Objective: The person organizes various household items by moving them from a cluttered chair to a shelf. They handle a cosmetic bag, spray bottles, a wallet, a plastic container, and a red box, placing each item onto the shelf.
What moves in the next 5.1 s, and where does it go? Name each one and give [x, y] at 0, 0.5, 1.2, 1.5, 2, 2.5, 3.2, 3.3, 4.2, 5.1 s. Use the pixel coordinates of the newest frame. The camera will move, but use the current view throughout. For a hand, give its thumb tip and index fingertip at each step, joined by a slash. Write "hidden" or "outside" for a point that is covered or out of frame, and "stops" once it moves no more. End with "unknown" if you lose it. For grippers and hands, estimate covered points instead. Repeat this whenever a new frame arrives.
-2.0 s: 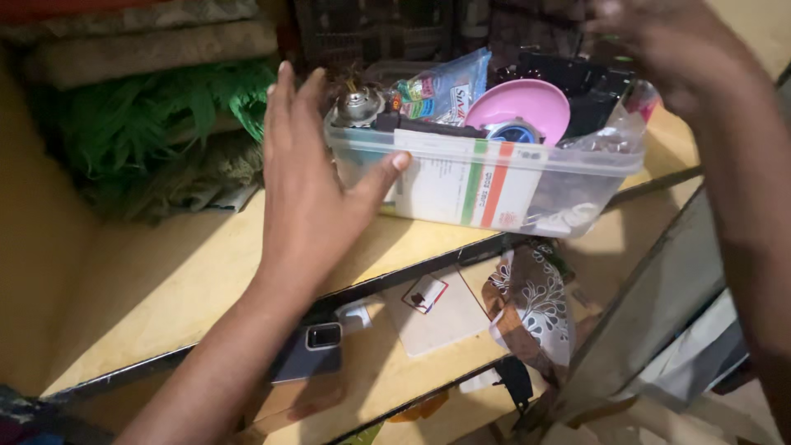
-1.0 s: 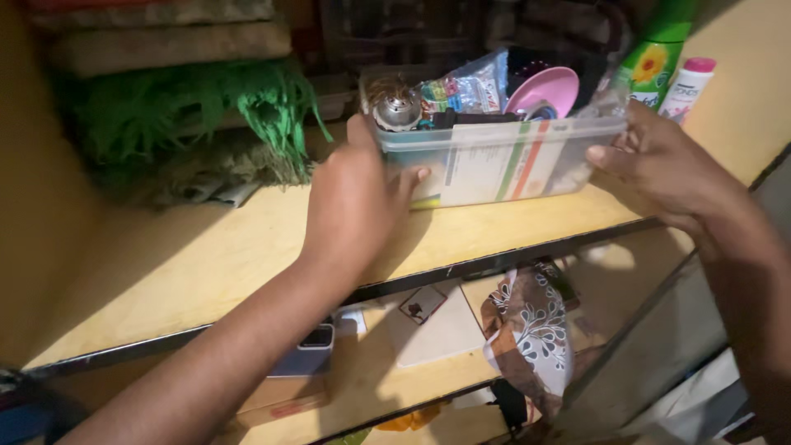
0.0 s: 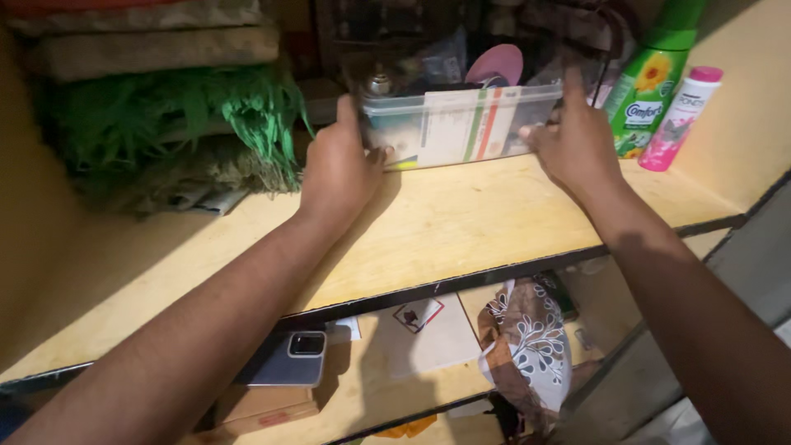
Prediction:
clear plastic container of odds and ends: [463, 119] [467, 114] [449, 91] [438, 83] stops
left hand: [386, 152]/[355, 112] [397, 180]/[366, 107] [400, 163]/[373, 124] [403, 150]/[373, 127] [402, 139]/[377, 156] [394, 132]/[366, 95] [385, 133]/[371, 135] [387, 135]/[373, 141] [354, 118]/[339, 94] [381, 147]/[363, 70]
right hand: [523, 131]/[570, 68] [524, 132]/[566, 90] [505, 104]/[535, 80] [490, 94]/[507, 75] [478, 95]/[501, 65] [509, 92]/[518, 60] [504, 93]/[505, 69] [503, 92]/[503, 78] [512, 88]/[519, 83] [521, 74]/[522, 60]

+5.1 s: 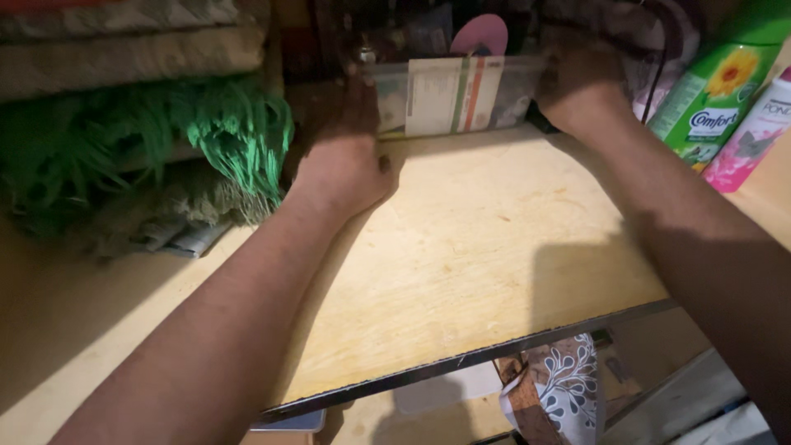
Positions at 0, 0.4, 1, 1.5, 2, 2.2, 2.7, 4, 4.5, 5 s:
left hand: [385, 168]/[364, 77] [380, 170]/[364, 80] [385, 152]/[367, 84] [448, 178]/[431, 145] [597, 334]/[575, 278] outside outside outside outside outside
right hand: [550, 76]/[552, 59] [543, 79]/[545, 52] [538, 119]/[537, 78] [583, 167]/[590, 164] outside outside outside outside outside outside

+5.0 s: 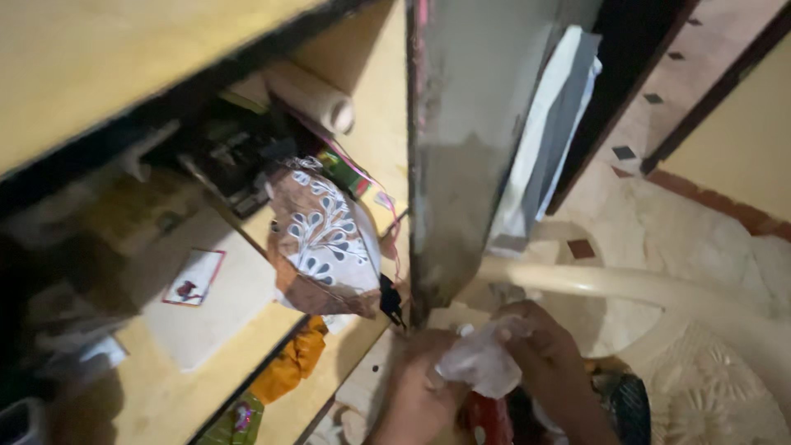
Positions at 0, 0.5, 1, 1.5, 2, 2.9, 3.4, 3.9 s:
white plastic bag bundle: [482, 361] [411, 289] [400, 188] [390, 62] outside outside outside outside
left hand: [465, 375]/[469, 346] [366, 308]/[382, 290] [383, 214]/[361, 149] [354, 81]/[319, 53] outside outside outside outside
right hand: [501, 336]/[494, 322] [438, 290]/[404, 260] [395, 206]/[383, 153] [381, 60]/[391, 3] outside outside outside outside

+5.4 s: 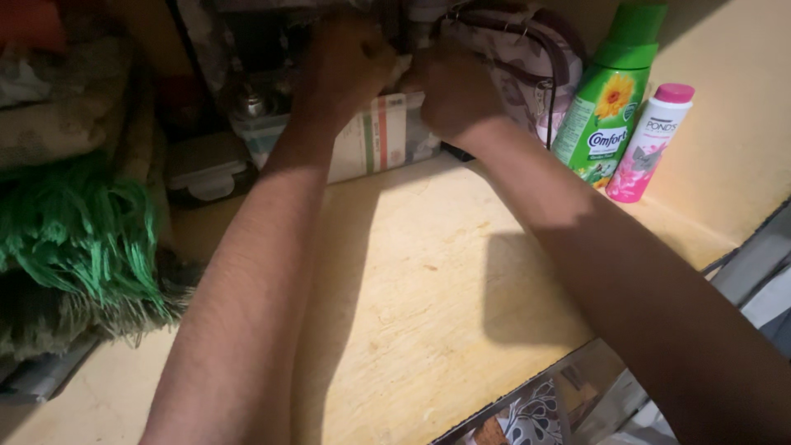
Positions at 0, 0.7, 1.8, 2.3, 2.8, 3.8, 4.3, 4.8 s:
left hand: [395, 53]/[386, 48] [387, 78]/[406, 58] unknown
right hand: [435, 97]/[398, 93] [453, 87]/[424, 81] [459, 145]/[449, 131] unknown

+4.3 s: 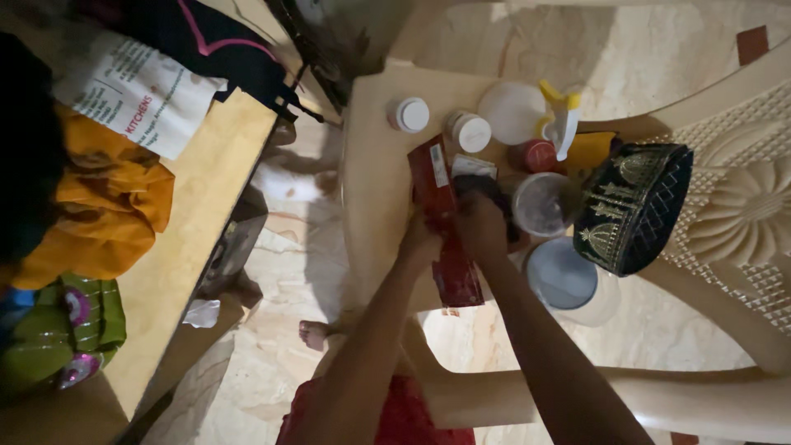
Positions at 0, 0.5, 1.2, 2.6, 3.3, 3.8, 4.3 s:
long flat red packet: [445, 222] [441, 241] [395, 254] [456, 287] hidden hidden hidden
black plastic bag bundle: [484, 198] [484, 198] [473, 198] [539, 200] hidden hidden hidden
left hand: [441, 230]/[442, 209] [433, 233]/[432, 222] [380, 250]/[380, 242] [434, 275]/[428, 248] unknown
right hand: [449, 217]/[463, 208] [448, 233]/[447, 231] [461, 231]/[497, 191] [573, 248]/[572, 229] unknown

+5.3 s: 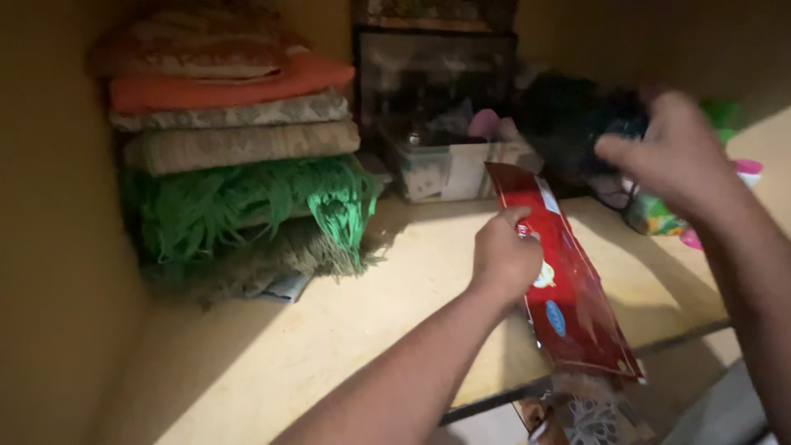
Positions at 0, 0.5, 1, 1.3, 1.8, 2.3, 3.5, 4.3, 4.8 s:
long flat red packet: [562, 274] [547, 270] [531, 292] [539, 259] [546, 217] [530, 136] [429, 94] [446, 91] hidden
black plastic bag bundle: [575, 124] [456, 66] [407, 94] [409, 96] [425, 107] stops
left hand: [535, 234]/[527, 207] [521, 234]/[521, 204] [521, 232]/[523, 217] [523, 234]/[522, 205] [524, 195]/[512, 161] [494, 173]/[480, 118] [473, 201]/[457, 153] stops
right hand: [604, 150]/[617, 115] [487, 77]/[491, 39] [439, 104]/[440, 89] [451, 86]/[452, 75] [562, 144]/[556, 145] [574, 164]/[584, 159] [427, 107]/[430, 90] [422, 116]/[416, 84] [470, 96]/[468, 95]

